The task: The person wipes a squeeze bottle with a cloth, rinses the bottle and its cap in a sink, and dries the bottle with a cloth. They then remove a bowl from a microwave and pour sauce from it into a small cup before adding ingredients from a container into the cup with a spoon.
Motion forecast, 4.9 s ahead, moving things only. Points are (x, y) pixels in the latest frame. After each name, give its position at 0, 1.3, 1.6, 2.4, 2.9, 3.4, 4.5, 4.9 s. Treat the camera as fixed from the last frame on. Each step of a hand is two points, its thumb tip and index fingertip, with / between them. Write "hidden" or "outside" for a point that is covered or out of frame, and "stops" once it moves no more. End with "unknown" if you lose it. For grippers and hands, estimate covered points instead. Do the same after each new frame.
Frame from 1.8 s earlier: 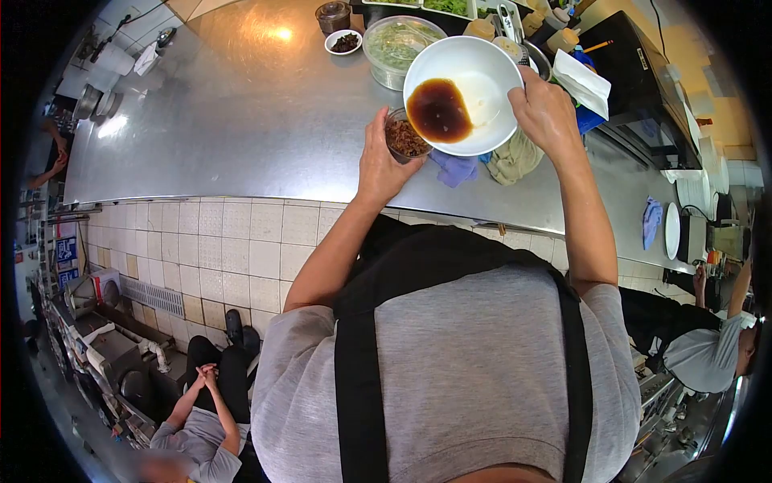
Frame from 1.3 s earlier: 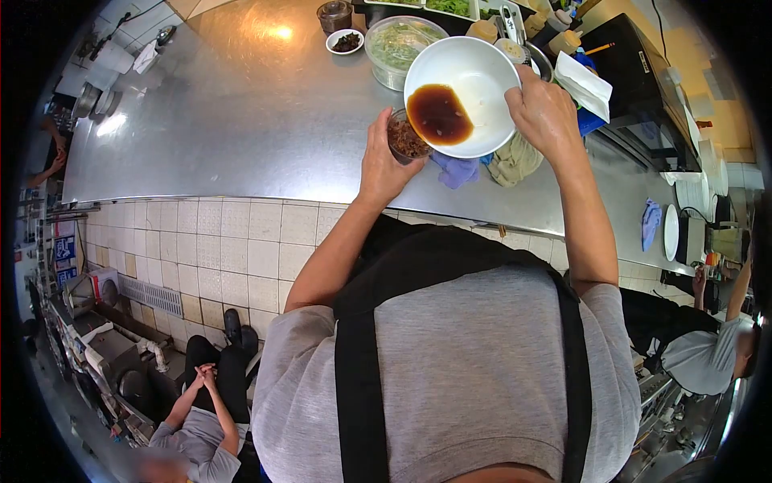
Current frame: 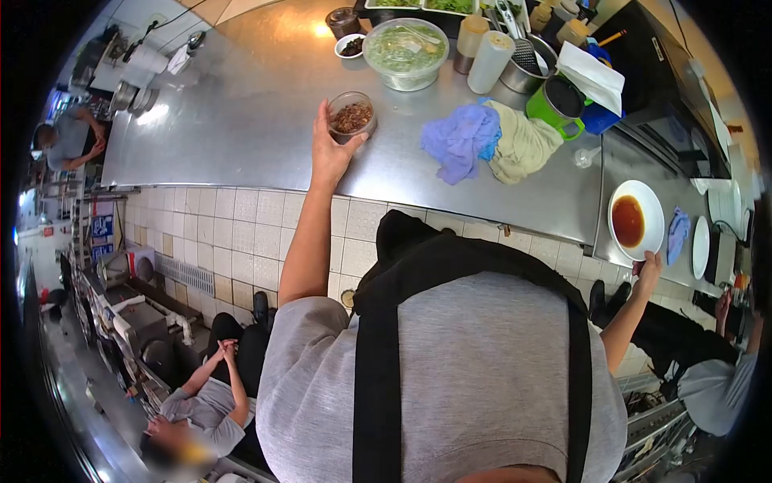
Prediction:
large white sauce bowl: (636, 220) (636, 195) stops
glass jar of chili paste: (351, 118) (342, 90) (344, 91) stops
small spoon: hidden (479, 2) (410, 40) (329, 84) (332, 96) (341, 88) stops
left hand: (365, 137)/(323, 102) (343, 106)/(317, 66) (344, 107)/(319, 66) (342, 112)/(322, 72) stops
right hand: (647, 250)/(644, 246) outside (413, 25)/(420, 24) (341, 87)/(335, 78) (337, 98)/(343, 93) (351, 97)/(352, 92) (343, 97)/(348, 96) (341, 93)/(349, 91)

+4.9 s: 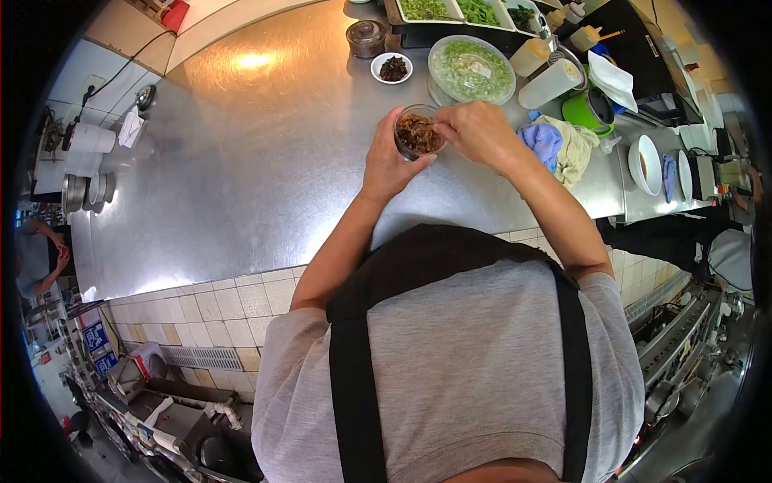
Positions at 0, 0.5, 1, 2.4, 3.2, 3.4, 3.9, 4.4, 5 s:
glass jar of chili paste: (419, 132) (420, 132) (420, 132) (420, 132) (420, 132) (420, 132) (420, 132) (387, 78) (369, 41)
small white dish: (391, 68) (391, 68) (396, 67) (429, 120) (385, 99) (349, 113) (341, 116) stops
small spoon: (428, 124) (433, 123) (439, 133) (437, 124) (441, 125) (434, 121) (428, 122) (409, 70) (389, 31)
left hand: (431, 159)/(401, 111) (392, 119)/(363, 88) (408, 85)/(381, 49) (409, 133)/(463, 82) (391, 124)/(359, 62) (363, 128)/(322, 91) (416, 160)/(389, 101) (397, 98)/(366, 51) (357, 84)/(321, 49)
right hand: (438, 133)/(444, 130) (443, 131)/(447, 131) (465, 146)/(458, 135) (458, 143)/(451, 126) (470, 140)/(460, 125) (450, 135)/(442, 119) (444, 132)/(445, 129) (480, 123)/(482, 91) (511, 203)/(515, 186)

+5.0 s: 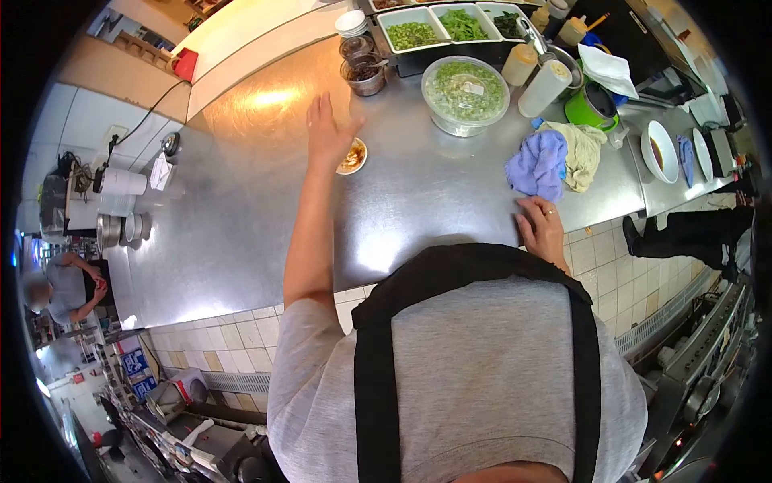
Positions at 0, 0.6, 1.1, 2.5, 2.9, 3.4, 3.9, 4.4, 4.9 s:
small white dish: (352, 156) (380, 165) (415, 174) (395, 172) stops
clear jar lid: (467, 87) (467, 87) (467, 87) (462, 81) (365, 69) stops
left hand: (360, 121)/(322, 93) (385, 179)/(355, 139) (412, 190)/(385, 141) (484, 91)/(471, 79) (354, 67)/(356, 62) (357, 63)/(363, 62) (350, 85)/(348, 71) (363, 66)/(365, 58) (367, 67)/(366, 51)
right hand: (522, 216)/(522, 199) (543, 186)/(544, 177) (521, 156)/(523, 149) (596, 147)/(597, 143) stops

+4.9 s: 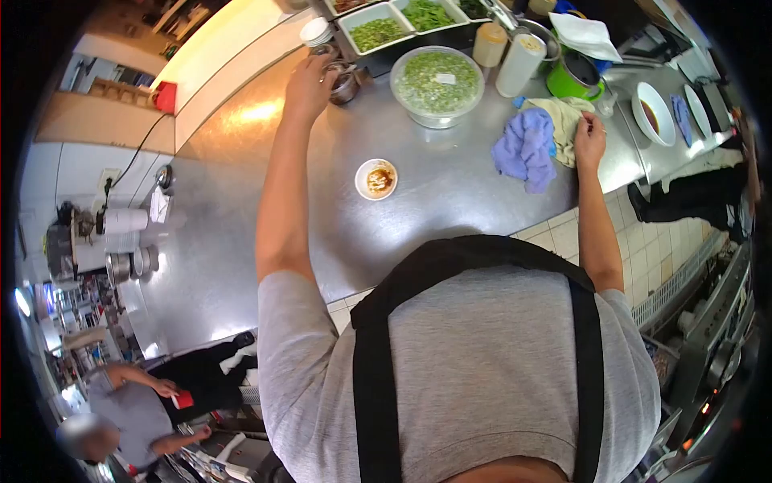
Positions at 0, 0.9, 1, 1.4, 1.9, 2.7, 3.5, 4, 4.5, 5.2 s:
small white dish: (376, 179) (379, 185) (366, 196) (482, 195) (597, 191) (546, 175) (673, 239) (713, 264) (735, 260) (750, 249)
purple cloth: (525, 149) (469, 152) (482, 153) stops
bright blue cloth: (551, 149) (522, 133) (519, 135) (519, 135) (519, 135) (519, 135) (519, 135) hidden hidden hidden
small clear plastic cup: (606, 106) (606, 106) (606, 106) (598, 100) (637, 179) (615, 176) (684, 304) (697, 298) (717, 278) (741, 261)
left hand: (333, 75)/(330, 59) (383, 200)/(356, 160) (371, 209)/(339, 172) (469, 212)/(443, 166) (570, 207)/(575, 160) (527, 194)/(516, 146) (651, 245)/(668, 214) (699, 270)/(710, 248) (722, 261)/(733, 255) (745, 254)/(745, 240)
right hand: (581, 118)/(583, 114) (483, 162)/(474, 148) (556, 142)/(551, 132) (597, 105)/(608, 99) (657, 180)/(641, 164) (635, 170)/(616, 154) (694, 311)/(693, 300) (702, 302)/(702, 296) (726, 272)/(721, 266) (746, 256)/(743, 252)

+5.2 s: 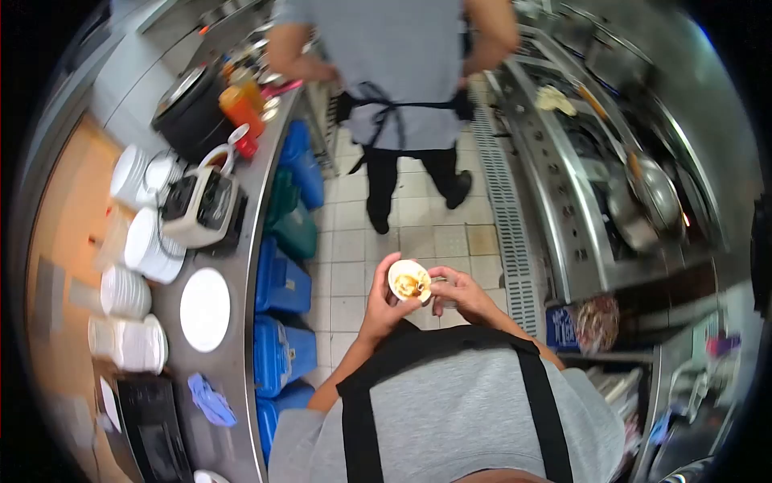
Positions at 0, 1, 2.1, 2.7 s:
small white dish: (409, 281) (311, 240) (310, 69) (333, 58)
small clear plastic cup: (439, 302) (390, 146) (358, 74) (382, 44)
left hand: (420, 301)/(398, 255) (286, 240)/(310, 228) (295, 66)/(313, 63) (321, 54)/(336, 53)
right hand: (431, 285)/(423, 281) (392, 135)/(379, 142) (358, 66)/(357, 69) (381, 37)/(382, 39)

